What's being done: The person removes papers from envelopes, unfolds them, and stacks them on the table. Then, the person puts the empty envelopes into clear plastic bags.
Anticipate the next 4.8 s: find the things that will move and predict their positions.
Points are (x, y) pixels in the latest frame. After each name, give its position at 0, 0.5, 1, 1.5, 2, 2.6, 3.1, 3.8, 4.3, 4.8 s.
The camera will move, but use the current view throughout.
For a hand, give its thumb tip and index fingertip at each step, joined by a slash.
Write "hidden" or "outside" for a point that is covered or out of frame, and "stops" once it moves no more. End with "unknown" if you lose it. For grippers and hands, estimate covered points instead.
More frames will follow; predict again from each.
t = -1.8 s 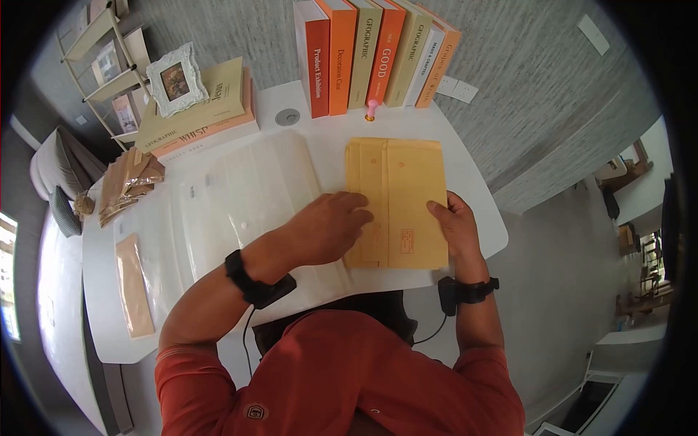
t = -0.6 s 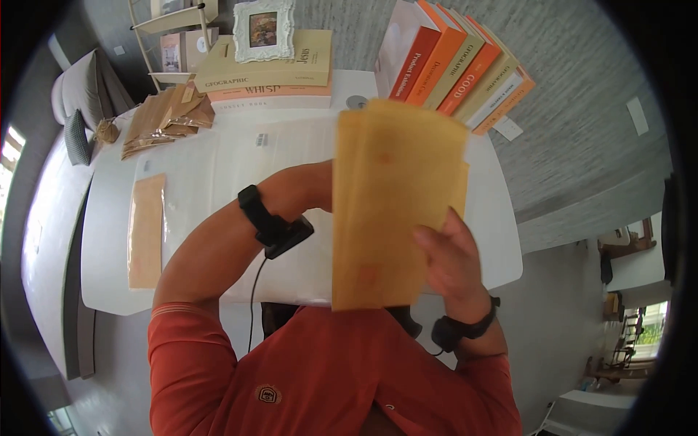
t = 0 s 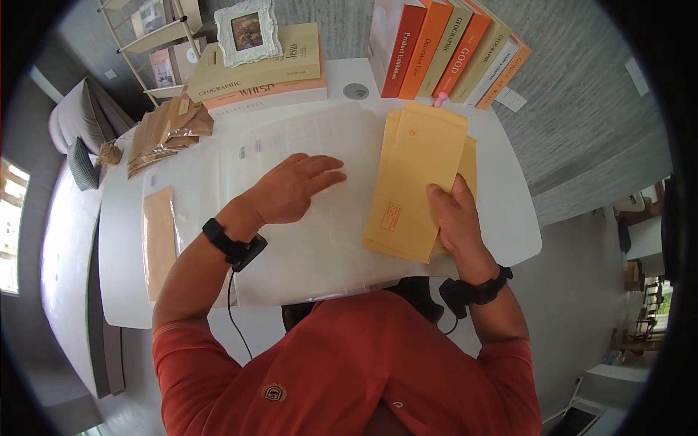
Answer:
bunch of yellow envelopes: (416, 182) (416, 185) (342, 204) (335, 163) (312, 176) (237, 177) (263, 204) (190, 233) (152, 250) (152, 250)
clear plastic snap folder: (314, 204) (312, 206) (316, 195) (318, 164) (344, 163) (299, 142) (305, 178) (184, 232) stops
bunch of yellow envelopes: hidden hidden (445, 181) (445, 181) (445, 181) (445, 181) (445, 181) (445, 181) (479, 195) (535, 167)
left hand: (304, 193)/(331, 183) (302, 190)/(313, 187) (318, 152)/(324, 116) (244, 180)/(265, 175) (269, 183)/(284, 164) (199, 195)/(211, 160) (217, 220)/(224, 192) (163, 203)/(163, 181) (424, 228)/(432, 218) (430, 189)/(425, 157)
right hand: (431, 185)/(427, 170) (432, 188)/(427, 171) (354, 197)/(340, 185) (375, 162)/(349, 150) (346, 201)/(342, 206) (520, 155)/(502, 133) (383, 210)/(377, 207) (486, 189)/(493, 192) (475, 199)/(474, 198) (509, 195)/(507, 185)

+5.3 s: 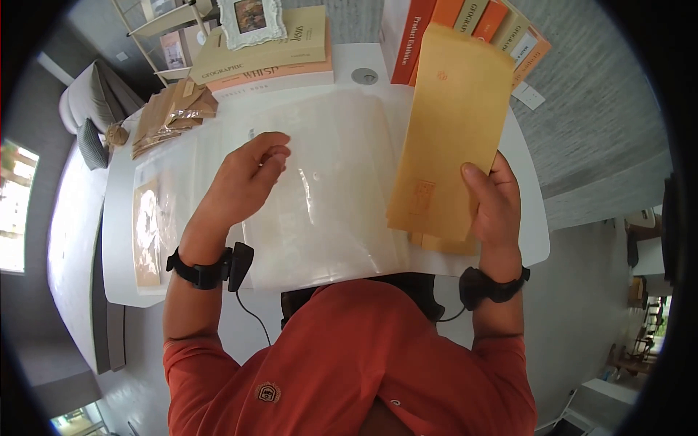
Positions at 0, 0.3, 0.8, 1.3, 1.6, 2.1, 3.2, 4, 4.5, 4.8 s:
bunch of yellow envelopes: (450, 136) (369, 172) (360, 180) (404, 157) (370, 185) (334, 182) (253, 169) (203, 208) (167, 224) (153, 230)
clear plastic snap folder: (321, 191) (321, 191) (321, 191) (310, 198) (318, 190) (313, 191) (308, 135) (268, 178) (183, 210) (183, 210)
left hand: (282, 161)/(287, 140) (296, 179)/(300, 162) (370, 170)/(401, 160) (307, 168)/(315, 169) (322, 152)/(328, 151) (217, 183)/(220, 176) (212, 199)/(223, 171) (160, 226)/(158, 201) (162, 201)/(158, 176) (409, 221)/(418, 200)
right hand: (463, 164)/(453, 143) (395, 180)/(385, 167) (410, 197)/(396, 170) (420, 166)/(415, 151) (388, 189)/(377, 182) (356, 183)/(339, 176) (522, 162)/(504, 130) (406, 192)/(396, 188) (488, 186)/(492, 185) (474, 184)/(473, 194)

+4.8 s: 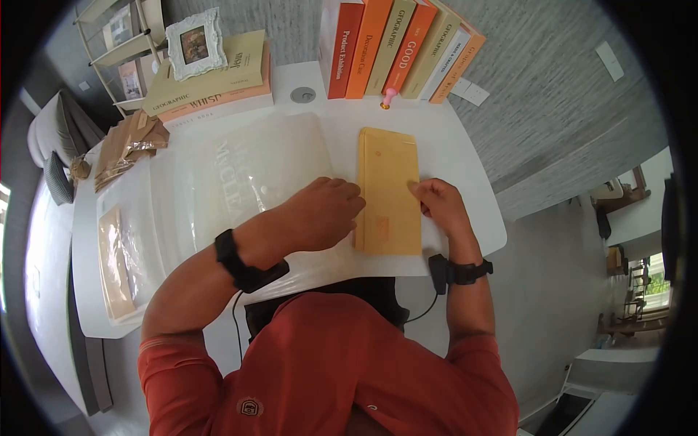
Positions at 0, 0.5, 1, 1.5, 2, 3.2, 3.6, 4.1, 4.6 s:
bunch of yellow envelopes: (390, 192) (426, 185) (367, 184) (307, 196) (384, 158) (291, 187) (257, 164) (187, 181) (184, 221)
clear grid-printed plastic folder: (273, 199) (273, 199) (273, 199) (273, 199) (273, 199) (270, 197) (288, 156) (251, 150) (226, 192)
left hand: (348, 227)/(355, 207) (355, 217)/(367, 188) (267, 194)/(267, 180) (241, 187)/(247, 178) (288, 173)/(311, 154) (215, 146)/(199, 108) (206, 188)/(227, 177) (152, 200)/(167, 173) (148, 229)/(150, 206)
right hand: (413, 184)/(415, 194) (450, 186)/(445, 186) (386, 198)/(375, 181) (323, 189)/(311, 180) (404, 167)/(383, 143) (298, 173)/(286, 165) (289, 184)/(282, 160) (500, 122)/(484, 101) (280, 198)/(284, 207)

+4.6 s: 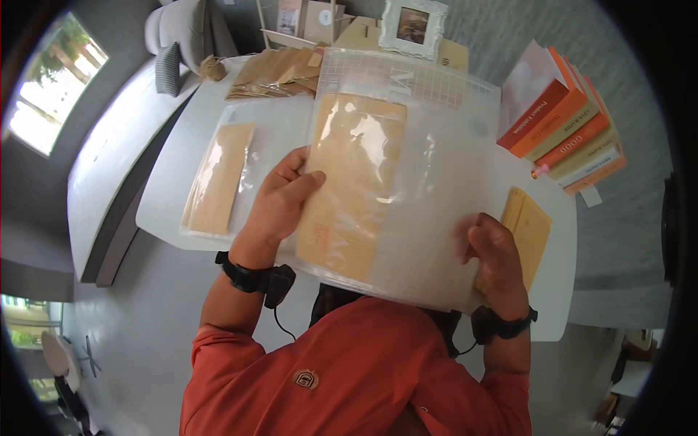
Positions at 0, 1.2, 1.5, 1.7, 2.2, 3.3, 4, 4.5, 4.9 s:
bunch of yellow envelopes: (351, 185) (216, 179) stops
clear grid-printed plastic folder: (396, 180) (249, 170) stops
bunch of yellow envelopes: (525, 232) (516, 262) (523, 260) (533, 261) (586, 281) (473, 229) (550, 222) (470, 223) (450, 225)
clear grid-printed plastic folder: hidden (424, 211) (424, 211) (424, 211) (424, 211) (424, 211) (424, 211) (404, 212) (410, 212)
left hand: (318, 173)/(327, 151) (493, 272)/(503, 264) (496, 270)/(504, 265) (495, 271)/(504, 265) (482, 228)/(497, 221) (417, 195)/(416, 177) (460, 218)/(480, 215) (419, 193)/(436, 196) (437, 177)/(455, 178)
right hand: (475, 225)/(461, 230) (540, 265)/(538, 266) (542, 267)/(541, 269) (553, 268)/(552, 266) (584, 310)/(586, 309) (497, 227)/(495, 230) (574, 229)/(564, 213) (497, 231)/(489, 223) (475, 228)/(467, 227)

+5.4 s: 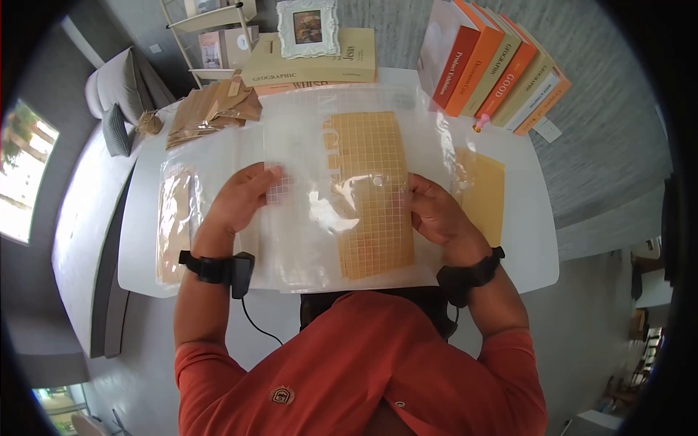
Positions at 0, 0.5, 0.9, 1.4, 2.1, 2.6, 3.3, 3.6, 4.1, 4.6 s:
bunch of yellow envelopes: (371, 193) (347, 190) (341, 187) (312, 182) (176, 228) stops
clear grid-printed plastic folder: (338, 191) (384, 162) (382, 160) (353, 158) (209, 208) stops
bunch of yellow envelopes: (480, 196) (480, 196) (480, 196) (480, 196) (480, 196) (480, 196) (531, 212) (548, 225) (526, 202) (397, 201)
left hand: (277, 168)/(286, 172) (308, 171)/(327, 159) (301, 170)/(320, 153) (267, 162)/(283, 142) (146, 214)/(139, 204) (433, 246)/(444, 226) (449, 237)/(463, 221) (337, 184)/(341, 168) (333, 191)/(335, 174) (330, 205)/(334, 182)
right hand: (396, 192)/(380, 182) (396, 205)/(386, 186) (398, 221)/(382, 201) (455, 187)/(433, 179) (515, 210)/(520, 208) (499, 217)/(501, 222) (543, 218)/(539, 217) (568, 231)/(569, 226) (538, 212)/(529, 196) (411, 195)/(402, 189)

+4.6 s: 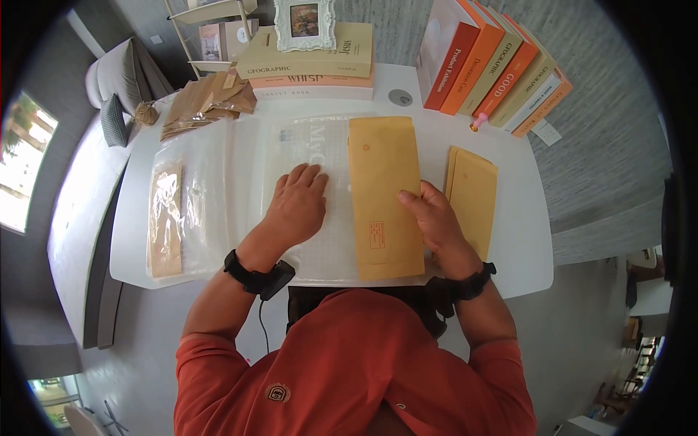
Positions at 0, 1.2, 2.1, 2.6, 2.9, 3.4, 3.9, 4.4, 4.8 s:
bunch of yellow envelopes: (386, 197) (422, 172) (369, 185) (349, 159) (344, 153) (320, 171) (297, 167) (243, 193) (166, 224)
clear grid-printed plastic folder: (329, 201) (327, 205) (340, 180) (389, 138) (384, 127) (376, 143) (347, 120) (294, 174) (198, 204)
left hand: (319, 200)/(324, 176) (342, 177)/(362, 177) (275, 162)/(278, 159) (306, 180)/(321, 166) (279, 176)/(295, 153) (297, 191)/(309, 169) (279, 197)/(286, 177) (198, 200)/(198, 175) (138, 216)/(130, 198)
right hand: (402, 192)/(393, 186) (442, 174)/(437, 164) (393, 186)/(377, 170) (394, 199)/(381, 190) (396, 220)/(387, 195) (374, 214)/(361, 198) (473, 165)/(460, 151) (355, 211)/(351, 210) (487, 210)/(490, 204)

